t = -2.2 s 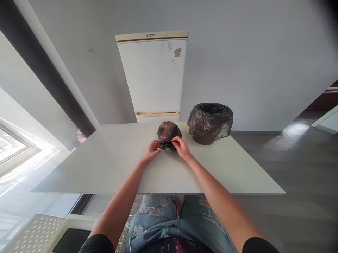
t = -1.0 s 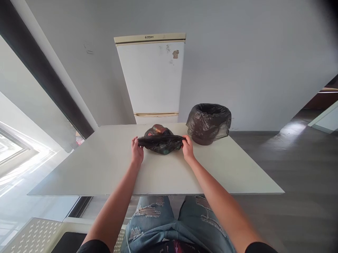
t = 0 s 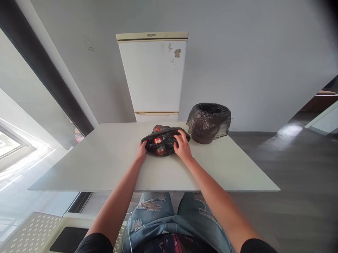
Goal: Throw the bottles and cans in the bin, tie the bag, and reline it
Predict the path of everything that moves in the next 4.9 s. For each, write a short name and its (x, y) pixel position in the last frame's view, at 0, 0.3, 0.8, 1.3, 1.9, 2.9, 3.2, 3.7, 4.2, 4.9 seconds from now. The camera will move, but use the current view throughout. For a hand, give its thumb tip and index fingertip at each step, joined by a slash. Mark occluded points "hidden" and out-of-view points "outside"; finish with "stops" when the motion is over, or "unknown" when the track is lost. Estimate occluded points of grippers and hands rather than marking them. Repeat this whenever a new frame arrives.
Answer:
black plastic bag: (164, 141) (165, 142) (169, 147) (171, 148) (169, 154) (169, 154) (169, 154) (169, 154) (169, 154) (165, 157)
orange soda can: (158, 142) (158, 142) (158, 142) (161, 149) (162, 142) (137, 139) (133, 138) stops
clear plastic bottle with teal cap: hidden hidden (170, 147) hidden hidden (168, 140) (176, 146) (162, 144) (156, 148) (112, 139)
right hand: (176, 142)/(172, 137) (167, 151)/(166, 148) (166, 166)/(164, 169) (168, 150)/(159, 147) (162, 150)/(164, 141) (176, 138)/(178, 137) (192, 133)/(190, 136) (182, 135)/(180, 134) (177, 139)/(174, 133) (179, 142)/(179, 149)

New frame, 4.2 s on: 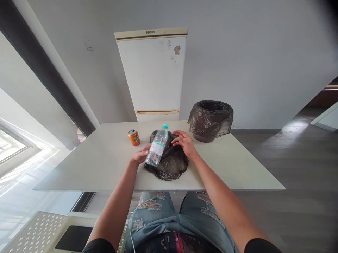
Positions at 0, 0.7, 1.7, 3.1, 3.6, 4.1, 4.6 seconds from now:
black plastic bag: (170, 158) (167, 156) (169, 156) (175, 161) (180, 155) (179, 152) (173, 149)
clear plastic bottle with teal cap: (157, 148) (113, 139) (114, 135) stops
orange soda can: hidden (159, 144) (168, 144) (158, 137) (133, 156) (132, 153) (132, 153)
left hand: (148, 151)/(157, 149) (123, 144)/(109, 141) (142, 141)/(142, 140) (162, 150)/(164, 146) (147, 140)/(147, 140) (157, 141)/(156, 142) (152, 140)/(153, 141)
right hand: (178, 138)/(175, 132) (180, 141)/(181, 148) (170, 146)/(170, 140) (166, 143)/(166, 132) (127, 158)/(131, 150) (152, 145)/(152, 147) (177, 136)/(174, 134)

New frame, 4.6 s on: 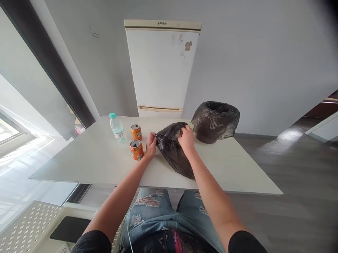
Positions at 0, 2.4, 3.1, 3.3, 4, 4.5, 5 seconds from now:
black plastic bag: (176, 148) hidden (173, 147) (173, 147) (172, 151) (171, 154) (169, 161)
right hand: (181, 134)/(177, 132) (111, 148)/(112, 154) (112, 149)/(111, 154) (110, 150)/(109, 156) (103, 157)/(97, 155) (188, 149)/(185, 150) (186, 152)/(184, 146)

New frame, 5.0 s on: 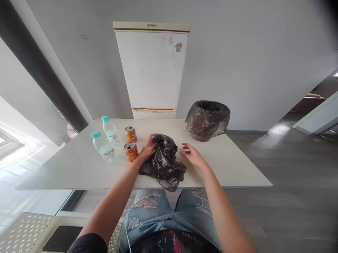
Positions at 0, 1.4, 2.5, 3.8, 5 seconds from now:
black plastic bag: (164, 161) (180, 154) (183, 154) (181, 157) (187, 156)
left hand: (160, 143)/(157, 135) (153, 138)/(161, 138) (164, 160)/(167, 154) (159, 152)/(163, 149) (154, 139)/(156, 139)
right hand: (180, 151)/(179, 146) (209, 156)/(214, 153) (216, 151)/(216, 147) (212, 154)/(209, 154) (223, 154)/(224, 152)

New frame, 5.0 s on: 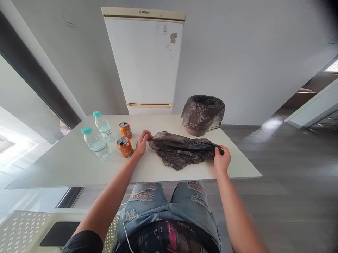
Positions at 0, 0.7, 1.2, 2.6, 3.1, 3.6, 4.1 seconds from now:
black plastic bag: (182, 150) (176, 155) (176, 152) (171, 150) (170, 150) (169, 150) (173, 151)
left hand: (148, 134)/(151, 135) (162, 140)/(164, 131) (178, 166)/(177, 148) (168, 146)/(166, 138) (158, 142)/(154, 135) (169, 143)/(170, 137) (160, 140)/(159, 134)
right hand: (217, 148)/(217, 146) (204, 146)/(205, 154) (206, 149)/(204, 147) (192, 153)/(189, 145) (195, 151)/(194, 144) (191, 154)/(187, 146) (201, 155)/(198, 146)

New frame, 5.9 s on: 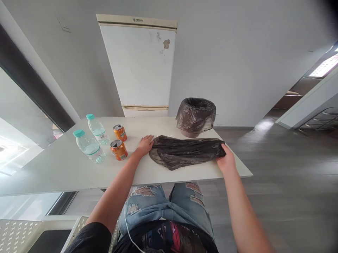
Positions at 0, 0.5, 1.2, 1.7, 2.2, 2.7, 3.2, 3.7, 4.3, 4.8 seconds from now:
black plastic bag: (184, 151) (186, 151) (170, 154) (169, 154) (170, 152) (171, 151) (169, 164) (167, 152) (162, 150) (163, 152)
left hand: (152, 141)/(154, 136) (157, 143)/(159, 138) (166, 145)/(168, 139) (165, 146)/(166, 137) (170, 152)/(170, 143) (168, 156)/(168, 152) (157, 178)/(164, 179) (158, 142)/(159, 139) (166, 157)/(168, 147) (162, 154)/(161, 145)
right hand: (222, 145)/(218, 144) (214, 144)/(214, 140) (174, 149)/(169, 142) (169, 154)/(169, 145) (175, 150)/(172, 144) (182, 157)/(181, 150) (192, 180)/(184, 176) (179, 146)/(176, 146) (167, 153)/(164, 146) (168, 155)/(167, 147)

